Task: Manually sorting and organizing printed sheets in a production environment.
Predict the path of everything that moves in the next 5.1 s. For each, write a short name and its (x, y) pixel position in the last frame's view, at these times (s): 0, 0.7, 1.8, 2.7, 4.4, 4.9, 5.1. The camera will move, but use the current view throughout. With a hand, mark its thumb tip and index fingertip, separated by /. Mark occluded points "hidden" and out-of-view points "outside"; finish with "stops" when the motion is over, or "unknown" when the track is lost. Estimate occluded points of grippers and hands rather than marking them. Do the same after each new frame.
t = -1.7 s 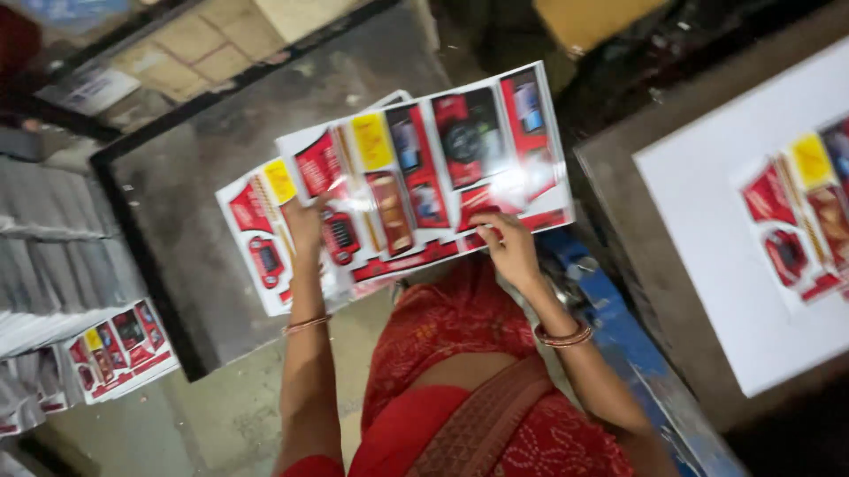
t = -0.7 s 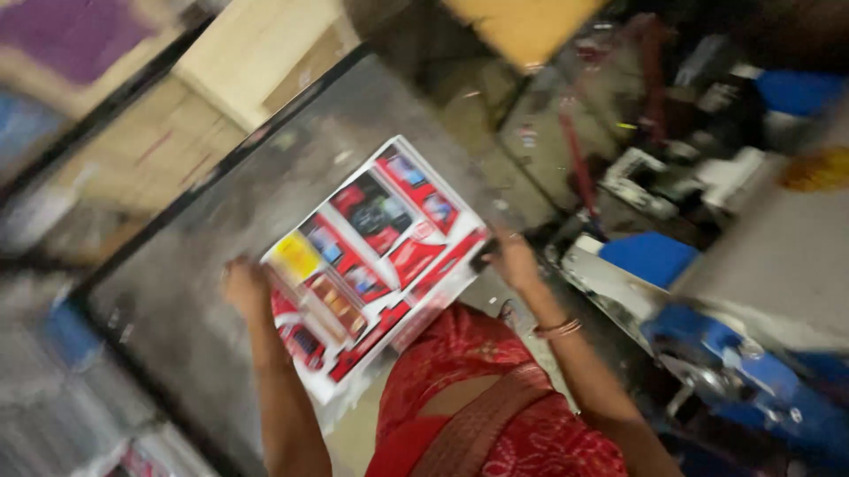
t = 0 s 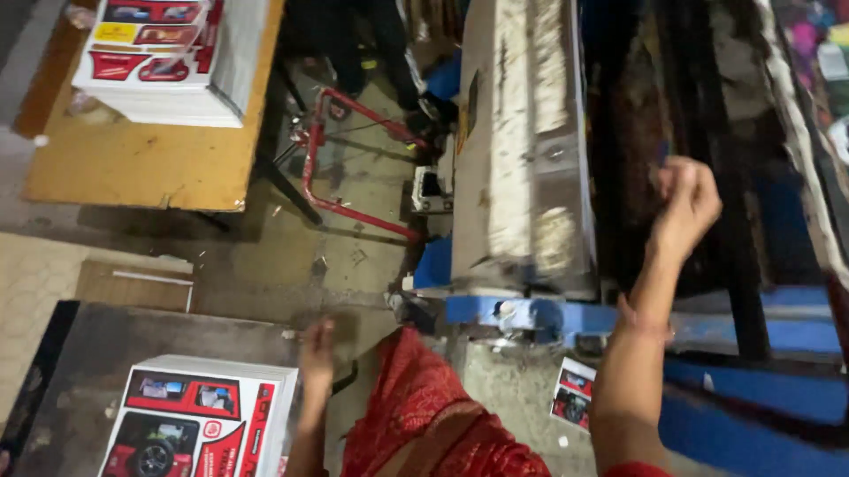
red car sticker sheet: hidden (232, 365) outside outside hidden hidden hidden
red car sticker sheet: hidden (399, 155) hidden (509, 122) outside (181, 407) (181, 407)
left hand: (330, 324)/(330, 316) (193, 441)/(192, 444) outside (377, 321)/(371, 307) outside (302, 337)/(302, 325) (360, 331)/(353, 316)
right hand: (676, 166)/(656, 170) (290, 389)/(282, 377) (311, 384)/(298, 356) (502, 168)/(524, 159) (343, 374)/(336, 358) (648, 188)/(627, 190) (533, 155)/(541, 153)

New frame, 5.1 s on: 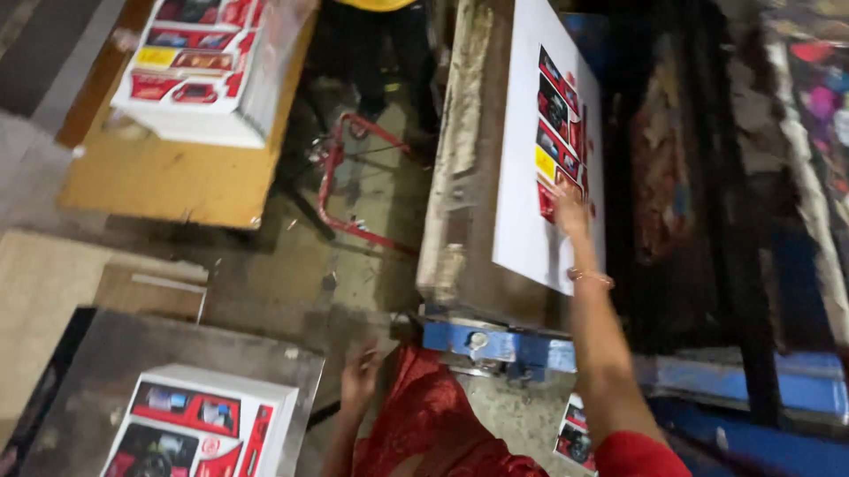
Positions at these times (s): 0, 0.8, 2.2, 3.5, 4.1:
red car sticker sheet: (564, 139) outside outside hidden hidden
red car sticker sheet: (192, 46) (192, 46) hidden outside outside
left hand: (377, 356)/(370, 340) outside (384, 387)/(389, 377) unknown
right hand: (562, 190)/(569, 189) outside (597, 301)/(582, 303) (280, 472)/(225, 431) outside/(276, 462)

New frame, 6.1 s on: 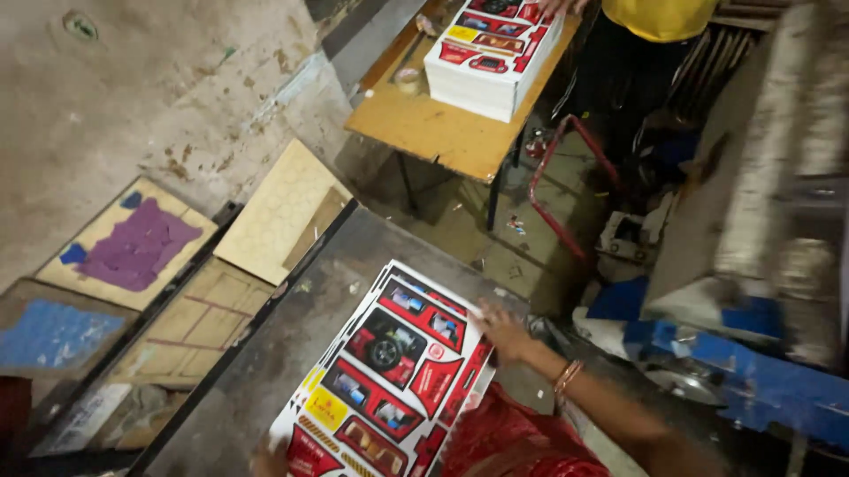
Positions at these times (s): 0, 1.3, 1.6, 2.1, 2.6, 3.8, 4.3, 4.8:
red car sticker sheet: (385, 384) (504, 313) (504, 313) hidden hidden hidden hidden hidden
red car sticker sheet: (502, 37) (502, 37) (666, 220) (376, 383) (368, 388) (384, 356) (384, 356) hidden
red car sticker sheet: (494, 33) (494, 33) (494, 33) (494, 33) hidden (824, 176) (508, 284) (353, 376)
right hand: (495, 371)/(464, 313) outside (618, 271)/(624, 246) (465, 377)/(448, 356) (472, 352)/(465, 311) (811, 219)/(805, 219) (519, 320)/(513, 304) (453, 382)/(423, 330)

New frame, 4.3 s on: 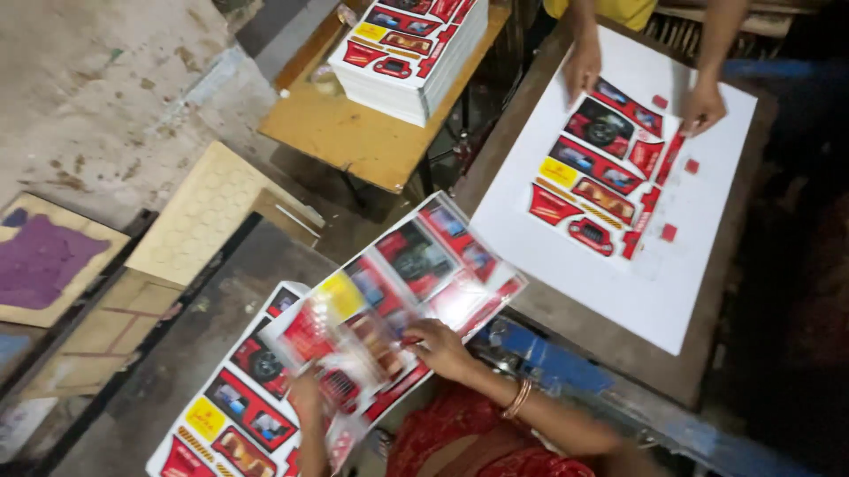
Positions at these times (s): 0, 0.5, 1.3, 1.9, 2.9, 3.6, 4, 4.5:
red car sticker sheet: (391, 311) (237, 405) (245, 392) (291, 353) hidden hidden hidden hidden
red car sticker sheet: (604, 166) (604, 166) (604, 166) (604, 166) (204, 412) (220, 409) (244, 376) (244, 376)
red car sticker sheet: (405, 33) (405, 33) (405, 33) (405, 33) (405, 33) hidden hidden (682, 182)
left hand: (311, 360)/(313, 358) (163, 457)/(161, 447) (232, 375)/(209, 370) (442, 323)/(442, 306) (143, 412)/(140, 403) (162, 420)/(154, 416) (383, 328)/(377, 310) (443, 322)/(450, 313)
right hand: (402, 348)/(398, 331) (348, 405)/(320, 352) (406, 372)/(405, 353) (797, 246)/(788, 242) (315, 412)/(290, 376) (361, 362)/(355, 334) (513, 339)/(508, 350) (637, 231)/(657, 229)

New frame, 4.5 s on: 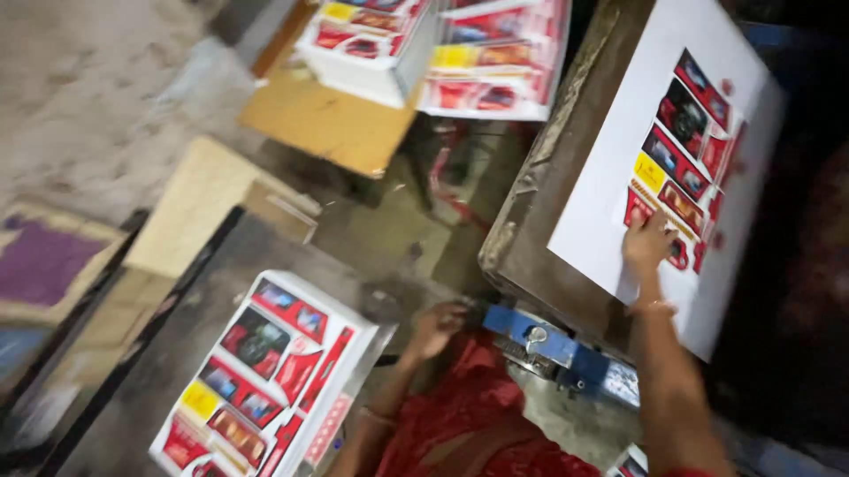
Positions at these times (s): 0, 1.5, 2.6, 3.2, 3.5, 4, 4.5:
red car sticker sheet: (683, 166) (228, 428) (263, 380) hidden hidden hidden hidden
red car sticker sheet: (494, 53) hidden (598, 199) (232, 404) (233, 407) (247, 412) (267, 375)
left hand: (445, 320)/(452, 311) (191, 433)/(193, 433) (462, 314)/(466, 301) (185, 460)/(180, 460) (178, 446)/(156, 442) (184, 430)/(181, 427) (389, 331)/(383, 313)
right hand: (641, 218)/(663, 214) (374, 370)/(369, 336) (531, 262)/(555, 249) (325, 393)/(314, 374) (343, 373)/(316, 326) (358, 368)/(344, 341) (600, 344)/(591, 342)

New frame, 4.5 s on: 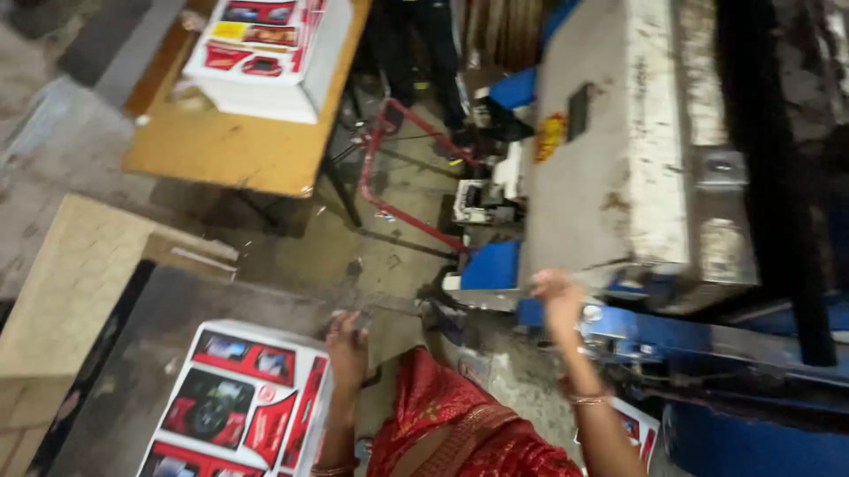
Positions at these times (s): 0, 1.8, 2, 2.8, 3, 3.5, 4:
red car sticker sheet: hidden outside outside (225, 397) (225, 397) (225, 397) hidden
red car sticker sheet: (259, 33) (259, 33) (259, 33) (259, 33) (541, 129) (265, 401) outside
left hand: (360, 331)/(349, 315) outside outside (375, 319)/(363, 303) (427, 295)/(428, 286) outside outside

